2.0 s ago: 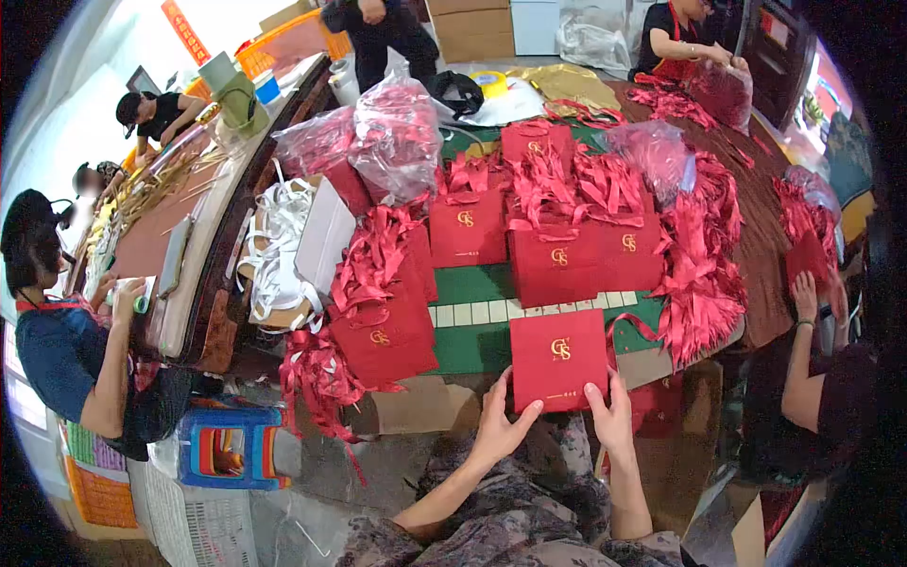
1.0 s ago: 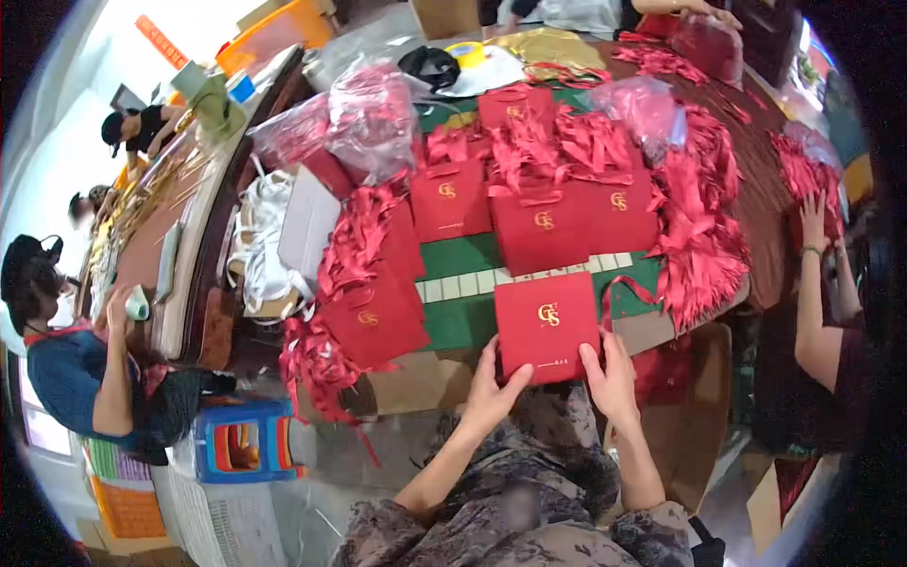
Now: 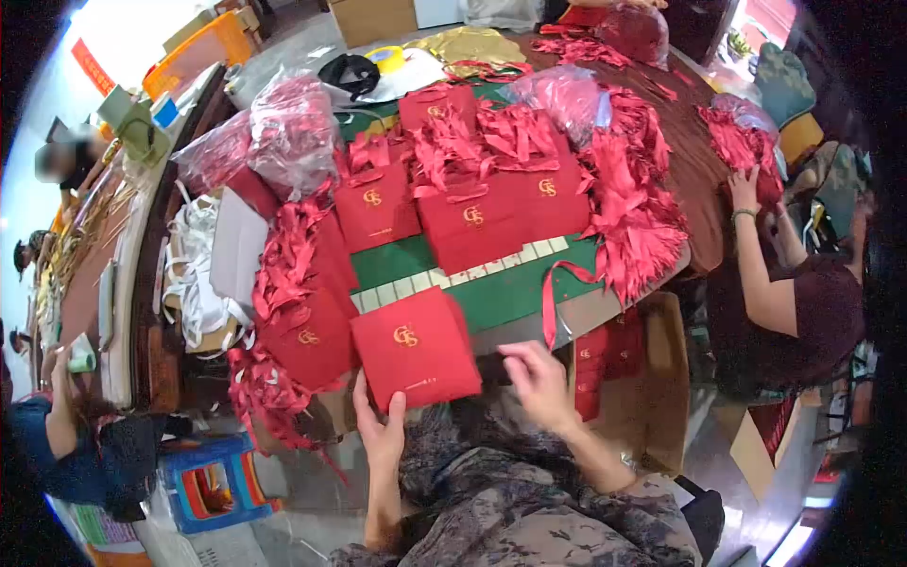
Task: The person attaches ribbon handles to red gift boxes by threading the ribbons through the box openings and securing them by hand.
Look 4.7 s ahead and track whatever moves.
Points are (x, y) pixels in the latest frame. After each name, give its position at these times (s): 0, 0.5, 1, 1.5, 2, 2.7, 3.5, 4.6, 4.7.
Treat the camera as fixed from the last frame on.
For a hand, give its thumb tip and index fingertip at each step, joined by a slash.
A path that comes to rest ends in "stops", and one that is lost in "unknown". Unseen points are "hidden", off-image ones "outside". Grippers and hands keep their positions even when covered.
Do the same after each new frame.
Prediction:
red gift bag with gold logo: hidden hidden (422, 349) (549, 352) (540, 348) (538, 345) (544, 344) (554, 337) (554, 337)
red satin ribbon: (553, 272) (553, 274) (553, 278) (596, 283) (585, 274) (584, 274) (582, 270) stops
left hand: (398, 393)/(368, 369) (421, 336)/(389, 284) (409, 325)/(399, 306) (538, 316)/(533, 309) (531, 319)/(529, 299) (530, 314)/(528, 300) (540, 314)/(543, 299) (554, 315)/(554, 306) (556, 314)/(558, 305)
right hand: (509, 362)/(505, 349) (550, 361)/(543, 347) (570, 340)/(569, 332) (623, 318)/(616, 296) (569, 319)/(571, 307) (561, 313)/(560, 304) (558, 313)/(563, 305) (570, 303)/(575, 299) (570, 303)/(577, 299)

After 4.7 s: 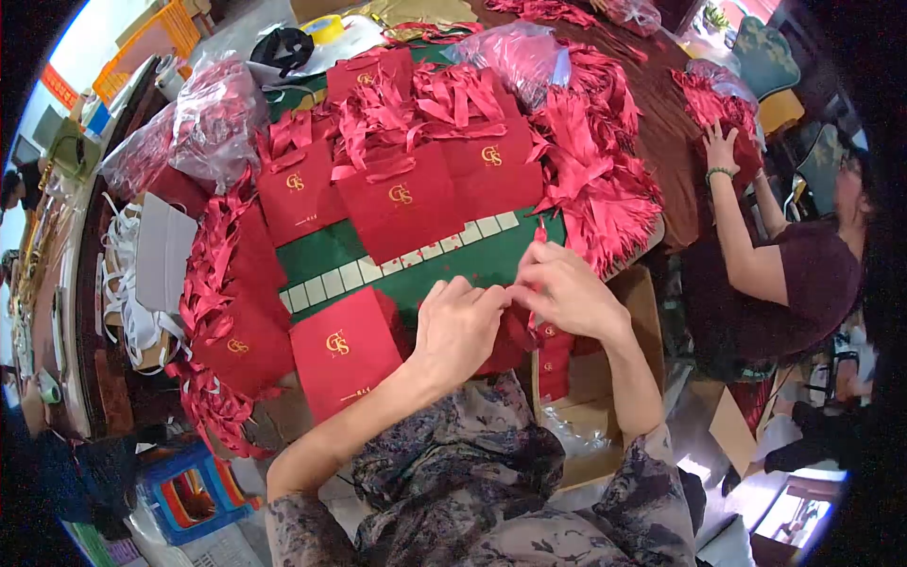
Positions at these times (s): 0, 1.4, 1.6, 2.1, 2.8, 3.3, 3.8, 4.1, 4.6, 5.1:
red gift bag with gold logo: (499, 337) (466, 322) (465, 323) (470, 321) (481, 315) (481, 317) (489, 309) (490, 310) (488, 322) (488, 320)
red satin ribbon: (540, 245) (514, 300) (512, 308) (493, 262) (490, 260) (487, 260) (493, 254) (495, 252) (497, 309) (498, 309)
left hand: (499, 310)/(501, 301) (427, 298)/(422, 274) (428, 303)/(422, 280) (442, 289)/(445, 276) (445, 281)/(449, 277) (448, 286)/(449, 285) (452, 279)/(457, 278) (449, 288)/(456, 287) (460, 299)/(462, 284) (467, 299)/(476, 286)
right hand: (518, 296)/(526, 290) (537, 223)/(551, 224) (538, 226)/(546, 226) (483, 295)/(482, 284) (472, 303)/(474, 295) (477, 303)/(480, 295) (476, 305)/(473, 294) (466, 299)/(476, 288) (486, 280)/(488, 272) (478, 280)/(479, 283)

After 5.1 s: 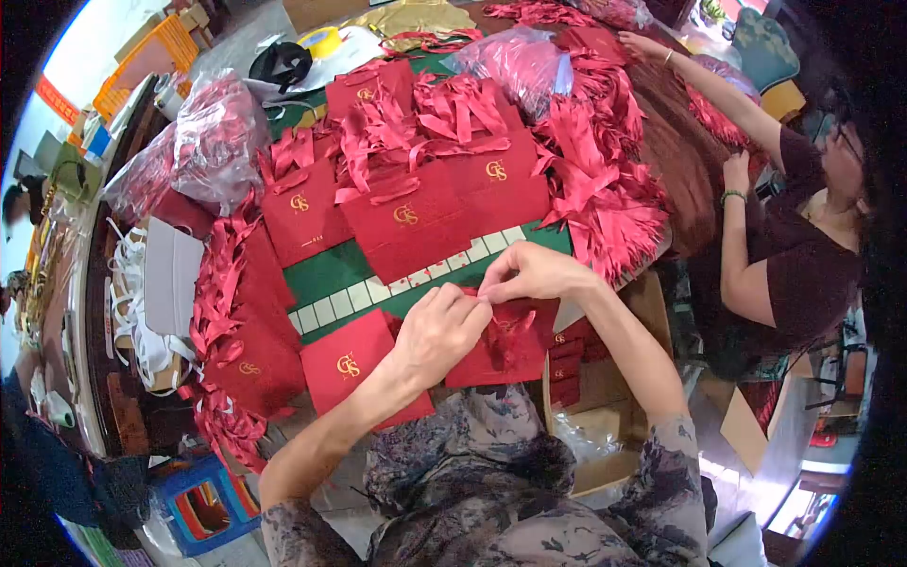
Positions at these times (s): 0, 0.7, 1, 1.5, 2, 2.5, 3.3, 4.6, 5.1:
red gift bag with gold logo: (496, 340) (505, 326) (507, 332) (507, 328) (519, 312) (456, 280) (492, 337) (505, 339) (506, 337)
red satin ribbon: (506, 329) (511, 313) (510, 313) (514, 315) (545, 221) (504, 222) (519, 249) (497, 257) (504, 259)
red satin ribbon: hidden hidden hidden hidden hidden (580, 267) (587, 275) (524, 294) (541, 320)
left hand: (474, 321)/(483, 308) (470, 269)/(459, 263) (481, 273)/(473, 263) (491, 257)/(486, 254) (496, 328)/(494, 263) (452, 303)/(454, 271) (504, 326)/(516, 291) (504, 308)/(506, 287) (514, 312)/(520, 302)
right hand: (486, 301)/(486, 302) (521, 239)/(544, 246) (512, 244)/(520, 243) (501, 254)/(496, 250) (553, 176)/(547, 179) (584, 256)/(580, 246) (585, 298)/(590, 291) (523, 300)/(534, 292) (532, 301)/(533, 298)

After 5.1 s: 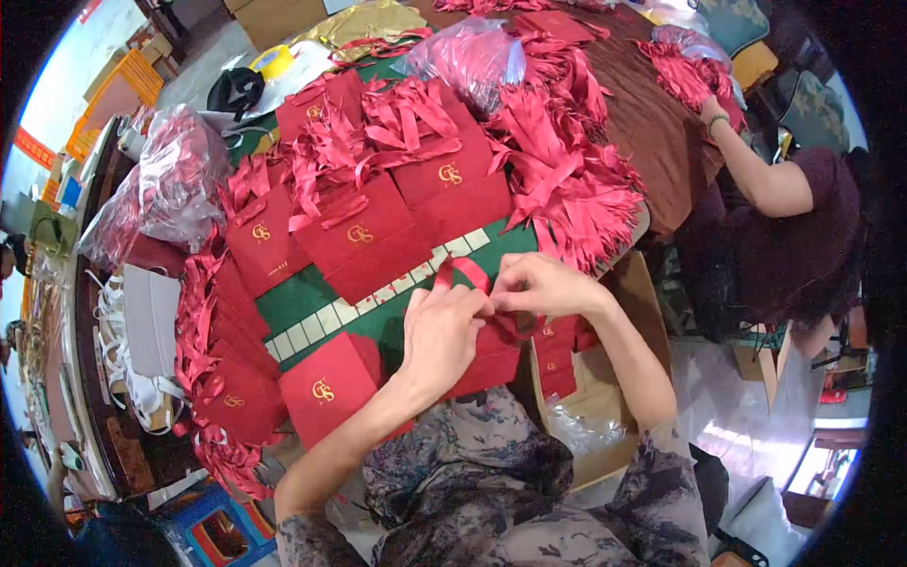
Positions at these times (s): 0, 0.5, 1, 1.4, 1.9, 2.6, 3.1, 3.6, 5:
red gift bag with gold logo: (475, 347) (473, 357) (463, 349) (462, 352) (452, 355) (448, 346) (444, 348) (450, 347) (455, 337)
red satin ribbon: (461, 269) (450, 280) (444, 272) (434, 266) (427, 272) (430, 273) (418, 281) (421, 282) (424, 272)
red satin ribbon: (510, 326) (504, 321) (490, 306) (484, 280) (480, 294) (443, 311) (433, 319) (435, 326) (456, 317)
left hand: (479, 322)/(484, 311) (469, 326)/(471, 312) (452, 313)/(445, 292) (475, 294)/(473, 292) (472, 288)/(489, 310) (412, 326)/(406, 302) (395, 318)/(398, 311) (403, 322)/(409, 319) (422, 323)/(417, 309)
right hand: (498, 308)/(501, 303) (476, 258)/(477, 260) (529, 273)/(552, 273) (502, 300)/(509, 293) (508, 273)/(497, 278) (449, 328)/(444, 316) (436, 329)/(436, 319) (439, 335)/(437, 325) (442, 293)/(446, 286)

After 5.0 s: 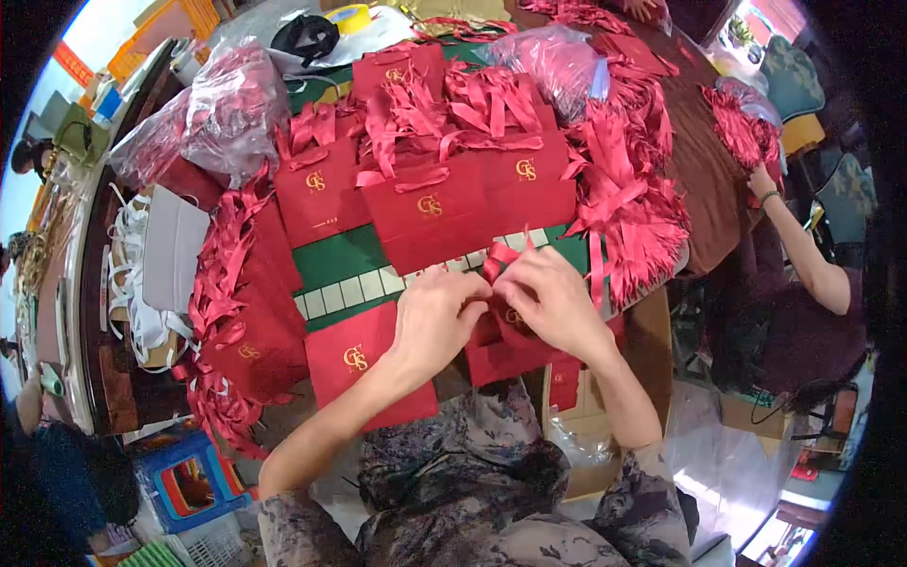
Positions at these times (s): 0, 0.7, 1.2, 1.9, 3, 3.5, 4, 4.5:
red gift bag with gold logo: (510, 329) (511, 345) (504, 344) (508, 347) (512, 344) (313, 254) (336, 266) (347, 269)
red satin ribbon: (499, 258) (510, 280) hidden hidden (529, 250) (296, 194) (323, 210) (325, 216)
red satin ribbon: (516, 309) (519, 337) (517, 327) (521, 342) (547, 250) (308, 202) (328, 223) (331, 230)
left hand: (479, 308)/(478, 294) (483, 317)/(481, 305) (503, 278)/(487, 260) (499, 271)/(496, 267) (501, 343)/(481, 278) (296, 254)/(262, 219) (322, 267)/(274, 233) (314, 267)/(282, 232)
right hand: (508, 283)/(511, 277) (502, 241)/(502, 244) (505, 275)/(508, 259) (518, 274)/(515, 264) (551, 203)/(548, 197) (530, 269)/(523, 261) (567, 315)/(563, 308) (601, 316)/(605, 316)

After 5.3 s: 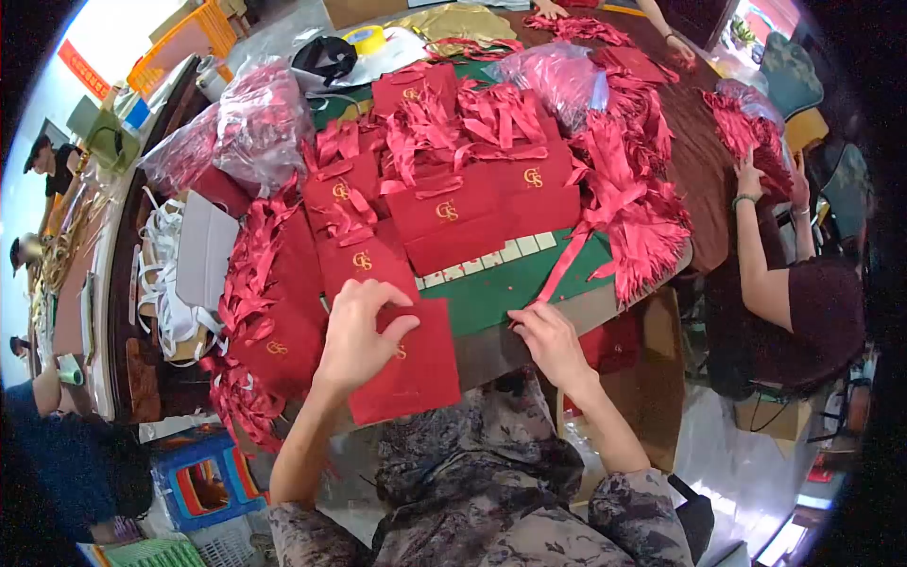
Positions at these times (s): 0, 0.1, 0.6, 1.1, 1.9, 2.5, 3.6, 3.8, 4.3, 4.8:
red gift bag with gold logo: (402, 357) (424, 353) (497, 351) (504, 342) (517, 335) (520, 341) (516, 342) (511, 341) (503, 330) (510, 334)
red satin ribbon: (564, 265) (564, 265) (575, 261) (580, 263) (582, 257) (581, 253) (540, 299) (537, 296) (552, 290) (523, 292)
left hand: (409, 319)/(396, 299) (433, 309)/(424, 294) (497, 296)/(500, 292) (506, 296)/(510, 287) (512, 299)/(517, 281) (528, 315)/(534, 307) (509, 299)/(504, 288) (506, 297)/(499, 284) (545, 292)/(543, 288) (520, 278)/(519, 284)
right hand: (517, 332)/(516, 316) (524, 326)/(523, 314) (538, 319)/(544, 311) (532, 314)/(540, 308) (529, 298)/(538, 293) (548, 297)/(552, 288) (573, 238)/(572, 238) (578, 256)/(594, 261) (552, 317)/(561, 312) (564, 284)/(582, 251)

